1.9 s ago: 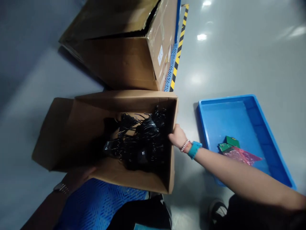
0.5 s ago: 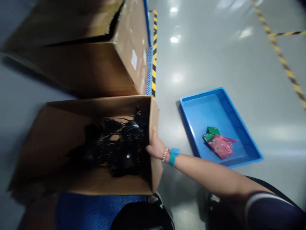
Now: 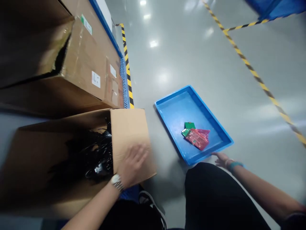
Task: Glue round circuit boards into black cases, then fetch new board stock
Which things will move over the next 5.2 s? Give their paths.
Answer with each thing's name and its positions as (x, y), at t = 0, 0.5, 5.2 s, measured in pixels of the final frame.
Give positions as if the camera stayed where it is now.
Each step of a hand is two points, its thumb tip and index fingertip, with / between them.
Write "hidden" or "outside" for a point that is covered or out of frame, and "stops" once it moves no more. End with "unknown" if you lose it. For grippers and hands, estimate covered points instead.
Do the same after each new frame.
shallow blue plastic tray: (187, 123) (204, 119) hidden
red bubble-wrap package: (190, 135) (204, 131) hidden
small green circuit boards: (181, 125) (190, 119) hidden
left hand: (142, 161)/(148, 153) (173, 158)/(177, 152) unknown

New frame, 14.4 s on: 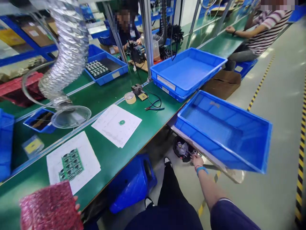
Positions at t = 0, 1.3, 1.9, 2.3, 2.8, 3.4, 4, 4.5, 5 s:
green circuit board panel: (72, 164) (72, 164) (72, 164) (72, 164) (70, 166) (70, 165) (72, 158) (71, 174) (77, 159)

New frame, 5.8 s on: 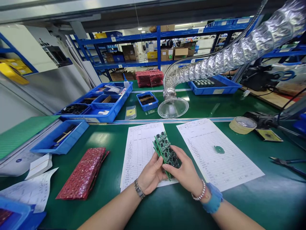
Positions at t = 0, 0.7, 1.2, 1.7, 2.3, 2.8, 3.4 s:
narrow green circuit board panel: (168, 150) (180, 144) (174, 144) (164, 153) stops
left hand: (162, 156)/(165, 147) (154, 153)/(154, 141) (153, 153)/(155, 141) (152, 156)/(161, 147) (147, 151)/(161, 144) (147, 151)/(159, 144) (148, 152)/(157, 143)
right hand: (165, 164)/(170, 146) (180, 152)/(182, 139) (172, 161)/(180, 140) (167, 170)/(172, 148) stops

